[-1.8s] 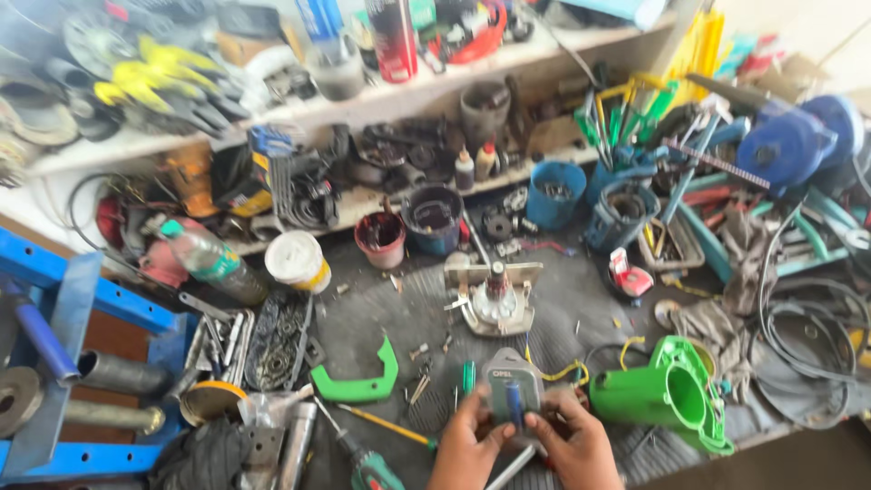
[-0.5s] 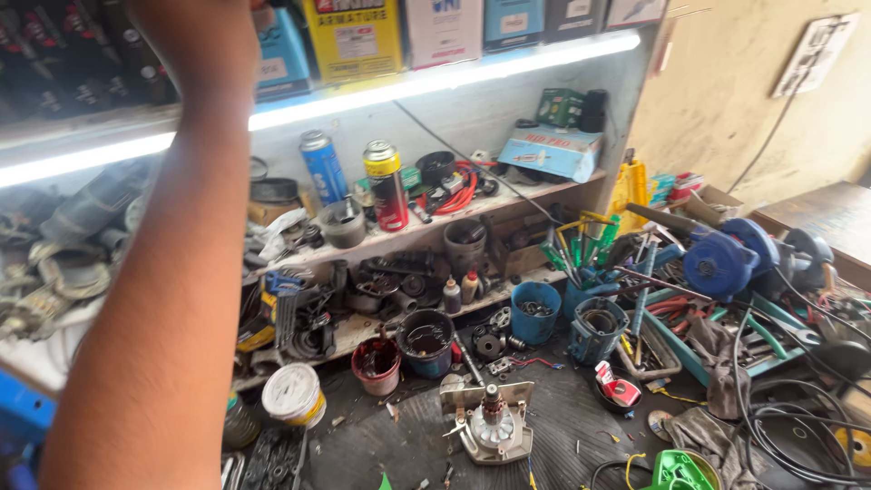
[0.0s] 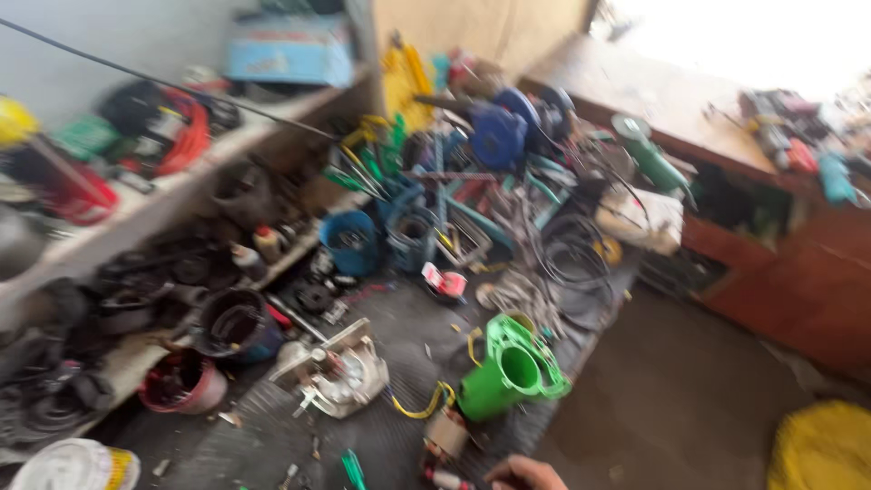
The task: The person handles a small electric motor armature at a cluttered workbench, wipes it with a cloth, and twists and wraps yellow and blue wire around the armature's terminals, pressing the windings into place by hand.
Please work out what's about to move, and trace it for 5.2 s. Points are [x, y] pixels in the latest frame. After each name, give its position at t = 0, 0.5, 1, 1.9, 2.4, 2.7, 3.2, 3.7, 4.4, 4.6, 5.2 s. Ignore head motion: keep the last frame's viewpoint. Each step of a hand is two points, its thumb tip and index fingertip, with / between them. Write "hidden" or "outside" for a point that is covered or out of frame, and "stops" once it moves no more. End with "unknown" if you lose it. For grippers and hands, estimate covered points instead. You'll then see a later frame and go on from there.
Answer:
motor field coil with yellow and blue wires: [445, 434] [445, 434] [445, 434] [472, 464] [478, 441] [458, 489] outside outside outside outside [460, 443]
right hand: [473, 469]/[468, 460] [538, 477]/[533, 453] [534, 395]/[542, 356] [490, 355]/[470, 291] [542, 473]/[493, 404] outside/[472, 476] outside outside outside/[439, 483] [462, 476]/[464, 462] [472, 468]/[451, 419]

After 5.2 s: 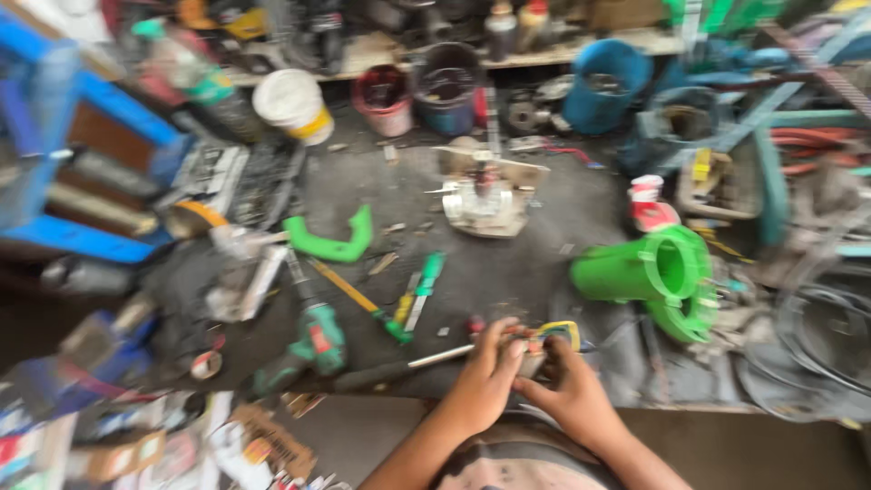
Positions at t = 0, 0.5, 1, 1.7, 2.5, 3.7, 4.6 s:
motor field coil with yellow and blue wires: [528, 357] [646, 406] [802, 471] [799, 437] [754, 426] [696, 398] hidden
grey wiping cloth: [735, 316] [735, 316] [749, 320] [811, 415] [709, 408] [658, 409] [648, 401]
left hand: [517, 346]/[513, 321] [596, 374]/[600, 364] [739, 366]/[730, 360] outside/[806, 449] [647, 385]/[658, 375] [639, 445]/[670, 429] [679, 469]/[680, 413]
right hand: [518, 382]/[538, 334] [652, 424]/[655, 389] [869, 489]/[797, 440] [808, 461]/[758, 381] [788, 453]/[731, 362] [683, 412]/[712, 371] [646, 446]/[707, 375]

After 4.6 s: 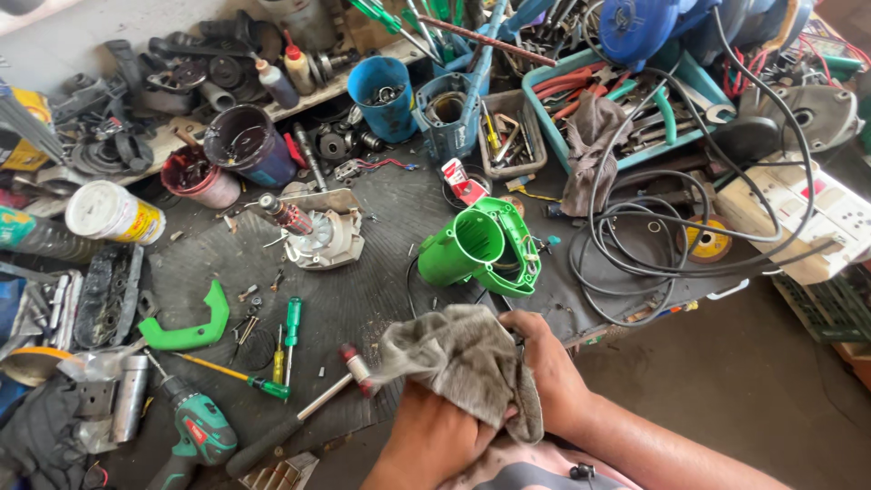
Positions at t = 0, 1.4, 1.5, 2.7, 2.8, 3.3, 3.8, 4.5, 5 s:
motor field coil with yellow and blue wires: hidden [479, 396] [457, 385] [349, 369] [356, 370] [346, 384] [370, 344] [394, 351] [378, 405]
grey wiping cloth: [460, 361] [447, 367] [423, 384] [274, 353] [257, 362] [248, 384] [279, 347] [346, 366] [287, 356]
left hand: [509, 411]/[496, 359] [439, 409]/[450, 373] [425, 398]/[432, 355] [252, 343]/[254, 332] [249, 365]/[252, 355] [293, 407]/[290, 389] [320, 373]/[329, 347] [367, 399]/[366, 387] [287, 360]/[301, 336]
right hand: [489, 401]/[506, 316] [472, 419]/[471, 407] [451, 416]/[487, 343] [331, 405]/[360, 337] [332, 406]/[363, 345] [332, 401]/[363, 366] [360, 367]/[394, 320] [377, 386]/[401, 312] [398, 436]/[379, 374]

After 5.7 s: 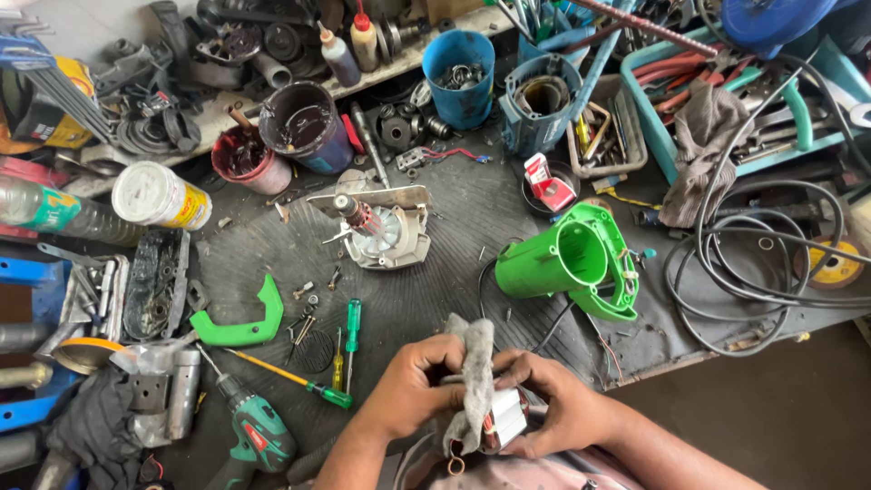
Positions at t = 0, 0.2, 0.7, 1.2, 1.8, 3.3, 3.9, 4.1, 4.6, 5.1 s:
motor field coil with yellow and blue wires: [501, 418] [497, 416] [501, 407] [503, 407] [476, 355] [498, 396] [502, 422] [498, 429] [499, 434] [495, 440]
grey wiping cloth: [471, 381] [462, 375] [344, 358] [237, 313] stops
left hand: [475, 395]/[449, 382] [469, 386]/[455, 378] [293, 352]/[283, 345] [479, 446]/[467, 389] [487, 402]/[465, 329] [457, 427]/[443, 416] [436, 421]/[423, 406] [473, 454]/[454, 431] [466, 415]/[458, 414] [464, 435]/[440, 431]
right hand: [510, 455]/[500, 388] [505, 450]/[500, 389] [515, 445]/[515, 386] [516, 445]/[510, 378] [501, 365]/[486, 354] [503, 413]/[478, 363] [488, 469]/[483, 410] outside/[477, 423] [479, 425]/[472, 419] [474, 455]/[473, 446]

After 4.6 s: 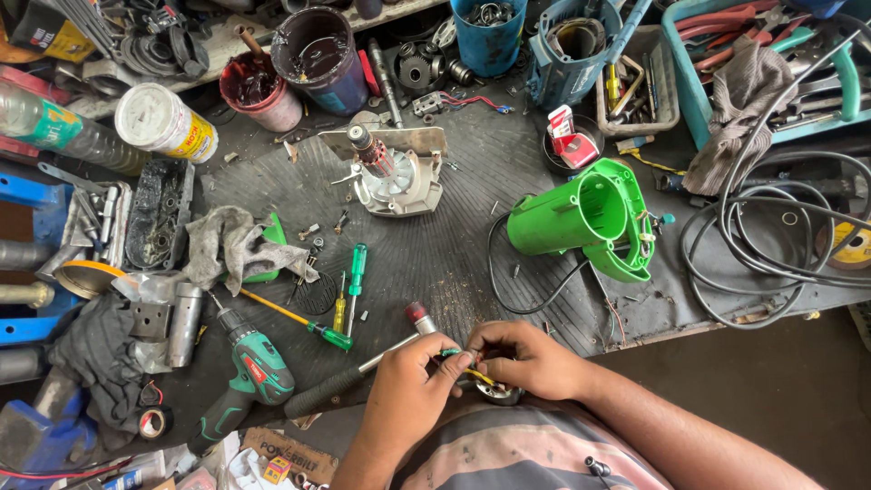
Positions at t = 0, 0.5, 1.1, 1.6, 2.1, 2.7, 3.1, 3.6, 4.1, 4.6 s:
motor field coil with yellow and blue wires: [498, 381] [494, 385] [491, 386] [485, 388] [486, 390] [459, 404] [413, 414] [378, 437] [361, 480] [382, 489]
left hand: [467, 359]/[459, 359] [464, 376]/[440, 372] [459, 374]/[444, 410] [418, 364]/[406, 404] [354, 343]/[340, 321] [411, 408]/[412, 404] [359, 401]/[354, 391] [340, 436]/[336, 428] [332, 472]/outside outside
right hand: [479, 370]/[472, 365] [472, 398]/[471, 389] [467, 404]/[466, 388] [464, 409]/[468, 398] [463, 404]/[467, 394] [435, 420]/[438, 407] [384, 424]/[391, 413] [349, 447]/[354, 434] outside/[339, 482] outside/[361, 485]

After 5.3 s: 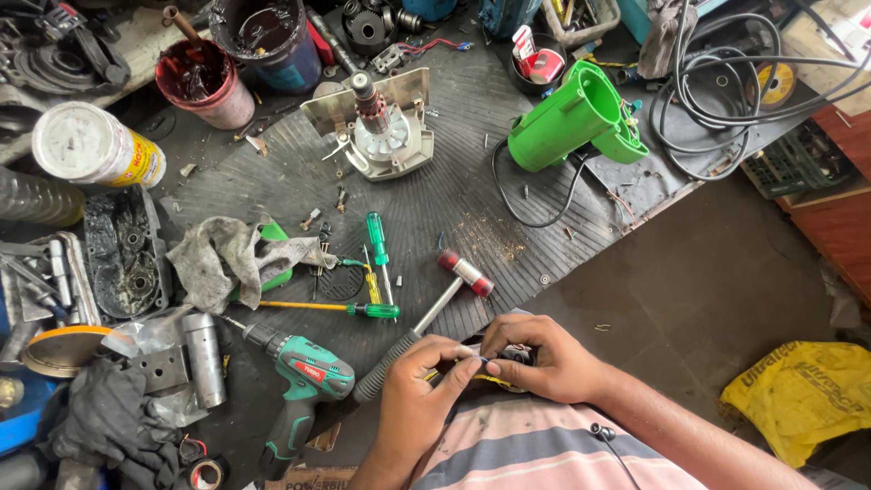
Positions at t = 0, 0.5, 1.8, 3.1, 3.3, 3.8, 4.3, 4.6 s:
motor field coil with yellow and blue wires: [513, 362] [524, 321] [557, 287] [559, 273] [550, 276] [548, 269] [548, 261] [576, 231]
left hand: [475, 366]/[468, 357] [498, 310]/[492, 302] [535, 281]/[528, 270] [395, 291]/[390, 294] [368, 314]/[352, 301] [409, 293]/[382, 261] [385, 295]/[321, 265] [481, 252]/[465, 219]
right hand: [488, 368]/[492, 366] [500, 293]/[497, 302] [531, 266]/[531, 273] [537, 282]/[529, 283] [535, 280]/[530, 283] [531, 267]/[529, 269] [532, 267]/[534, 264] [561, 239]/[558, 237]

